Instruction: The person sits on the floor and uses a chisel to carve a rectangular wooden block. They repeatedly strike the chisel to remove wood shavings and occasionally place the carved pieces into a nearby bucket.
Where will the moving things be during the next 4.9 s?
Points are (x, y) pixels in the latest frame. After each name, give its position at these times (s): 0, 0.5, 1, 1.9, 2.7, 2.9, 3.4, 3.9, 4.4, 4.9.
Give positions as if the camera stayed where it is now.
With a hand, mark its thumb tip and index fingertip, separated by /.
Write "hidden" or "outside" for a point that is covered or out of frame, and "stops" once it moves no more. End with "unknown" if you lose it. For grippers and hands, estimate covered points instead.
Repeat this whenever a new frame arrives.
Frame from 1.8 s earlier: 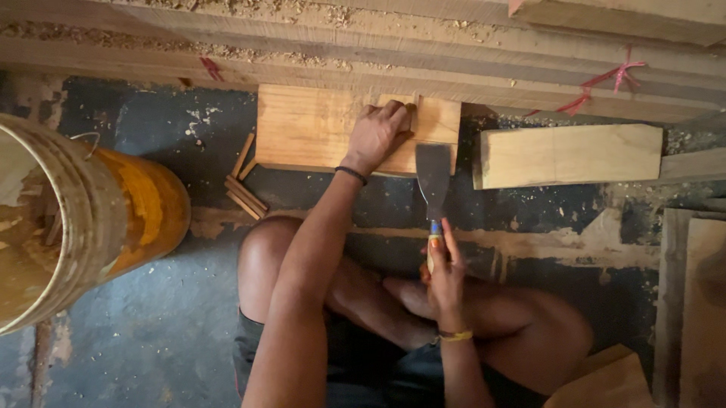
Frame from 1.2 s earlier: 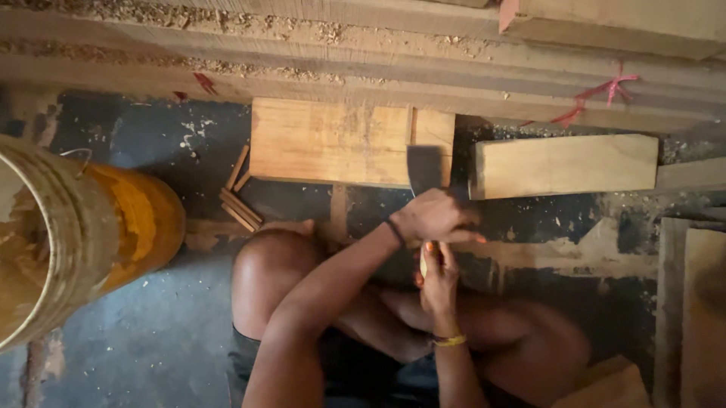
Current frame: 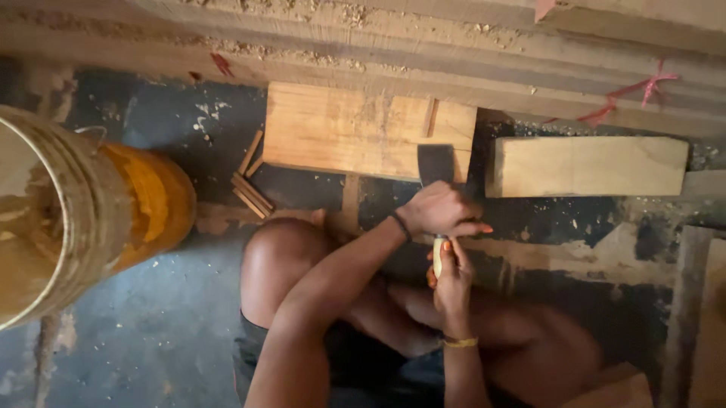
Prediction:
wide-blade chisel with yellow and blue handle: (438, 211) (441, 207) (439, 205) (436, 201) (435, 169) (436, 166) (437, 163) (489, 188) (474, 200) (465, 203)
left hand: (487, 233)/(462, 221) (490, 228)/(465, 217) (489, 228)/(467, 212) (483, 210)/(455, 204) (483, 180)/(459, 171) (481, 178)/(463, 164) (420, 111)/(422, 103) (428, 149)/(428, 110) (428, 142)/(429, 117) (430, 140)/(422, 124)
right hand: (448, 243)/(437, 236) (451, 242)/(440, 235) (447, 240)/(444, 226) (432, 234)/(425, 237) (431, 205)/(425, 210) (433, 200)/(427, 206) (436, 189)/(427, 193) (489, 220)/(475, 214) (473, 229)/(463, 231) (465, 234)/(455, 235)

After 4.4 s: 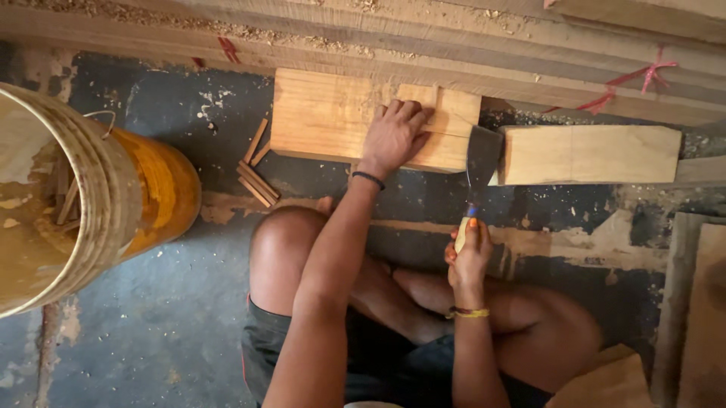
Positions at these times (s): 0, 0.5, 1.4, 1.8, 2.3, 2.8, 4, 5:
wide-blade chisel with yellow and blue handle: (474, 192) (466, 195) (447, 199) (444, 194) (444, 195) (444, 193) (438, 188) (448, 168)
left hand: (430, 135)/(430, 111) (432, 133)/(423, 118) (490, 206)/(467, 197) (487, 199)/(475, 195) (488, 195)/(465, 194) (488, 191)/(463, 190) (481, 183)/(460, 177) (496, 169)/(474, 159)
right hand: (474, 220)/(464, 223) (467, 225)/(457, 226) (451, 230)/(442, 230) (448, 226)/(440, 227) (450, 225)/(440, 227) (444, 225)/(436, 228) (431, 219)/(427, 225) (447, 201)/(440, 201)

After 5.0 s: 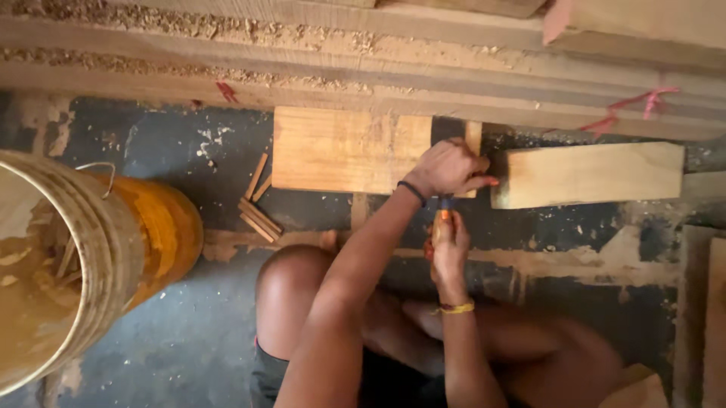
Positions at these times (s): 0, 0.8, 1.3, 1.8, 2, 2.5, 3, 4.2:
wide-blade chisel with yellow and blue handle: (446, 182) (452, 216) (452, 211) (451, 210) (448, 209) (443, 200) (442, 179) (458, 210)
left hand: (496, 185)/(473, 174) (498, 223)/(495, 194) (497, 216)/(495, 189) (497, 220)/(488, 191) (495, 220)/(482, 192) (484, 212)/(487, 168) (490, 194)/(488, 144) (508, 207)/(498, 181)
right hand: (446, 215)/(438, 215) (462, 245)/(449, 247) (462, 243)/(451, 239) (458, 242)/(449, 238) (449, 239)/(441, 246) (440, 233)/(433, 238) (440, 208)/(433, 218) (467, 241)/(456, 235)

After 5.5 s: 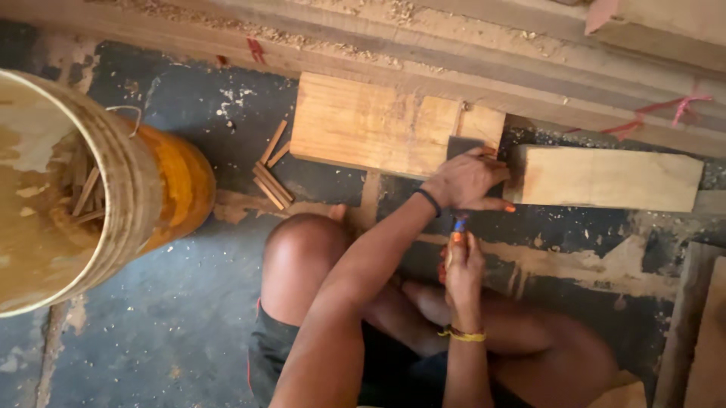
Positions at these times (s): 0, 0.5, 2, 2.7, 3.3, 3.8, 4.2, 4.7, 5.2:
wide-blade chisel with yellow and blue handle: (461, 204) (455, 197) (469, 175) (481, 193) (478, 210) (461, 208) stops
left hand: (510, 211)/(502, 180) (502, 206)/(499, 169) (475, 158)/(478, 133) (446, 148)/(446, 126) (464, 148)/(452, 102) (509, 222)/(490, 201) (509, 211)/(487, 193) (512, 212)/(491, 199) (509, 206)/(487, 195)
right hand: (459, 234)/(450, 236) (449, 228)/(441, 231) (471, 204)/(458, 202) (481, 219)/(471, 220) (480, 241)/(466, 243) (467, 238)/(454, 240) stops

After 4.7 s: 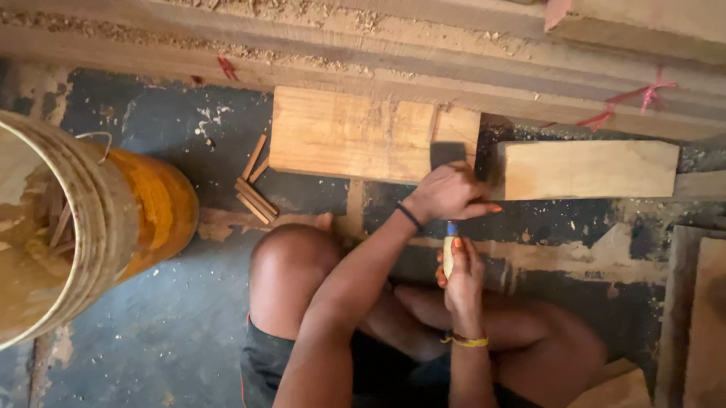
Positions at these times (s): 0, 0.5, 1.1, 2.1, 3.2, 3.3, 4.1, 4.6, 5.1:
wide-blade chisel with yellow and blue handle: (450, 209) (447, 208) (444, 205) (445, 174) (451, 209) (449, 207) (445, 205) (438, 203) (437, 203)
left hand: (495, 212)/(475, 201) (492, 207)/(471, 198) (488, 195)/(478, 186) (490, 166)/(477, 155) (491, 201)/(479, 197) (491, 199)/(481, 196) (484, 197)/(467, 192) (483, 200)/(460, 188) (481, 202)/(456, 190)
right hand: (459, 239)/(447, 243) (456, 240)/(444, 242) (447, 236)/(436, 245) (441, 205)/(431, 207) (460, 236)/(447, 240) (459, 236)/(447, 237) (448, 235)/(439, 243) (437, 234)/(429, 240) (433, 232)/(427, 239)

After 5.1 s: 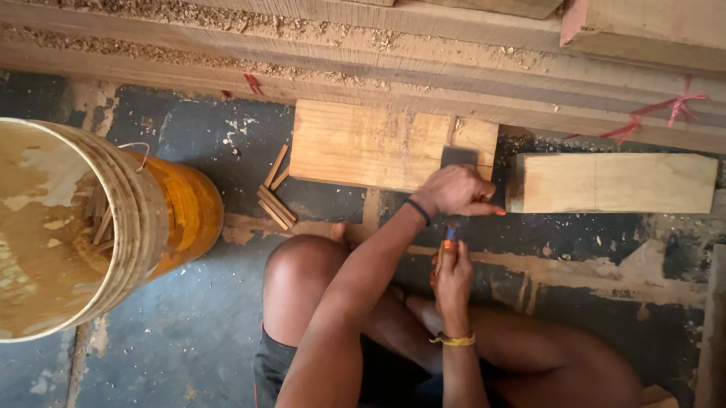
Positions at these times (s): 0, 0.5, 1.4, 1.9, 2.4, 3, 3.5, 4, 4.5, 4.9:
wide-blade chisel with yellow and blue handle: (454, 213) (458, 179) (500, 200) (481, 214) (480, 216) (473, 215) (464, 218) stops
left hand: (500, 215)/(474, 200) (505, 179)/(478, 167) (451, 159)/(451, 128) (444, 158)/(445, 135) (446, 150)/(440, 138) (508, 214)/(507, 173) (511, 217)/(497, 200) (510, 222)/(499, 200) (511, 221)/(495, 201) (511, 215)/(497, 196)
right hand: (449, 243)/(442, 249) (455, 212)/(446, 217) (500, 228)/(485, 223) (479, 242)/(468, 243) (481, 243)/(468, 248) (476, 245)/(464, 251) stops

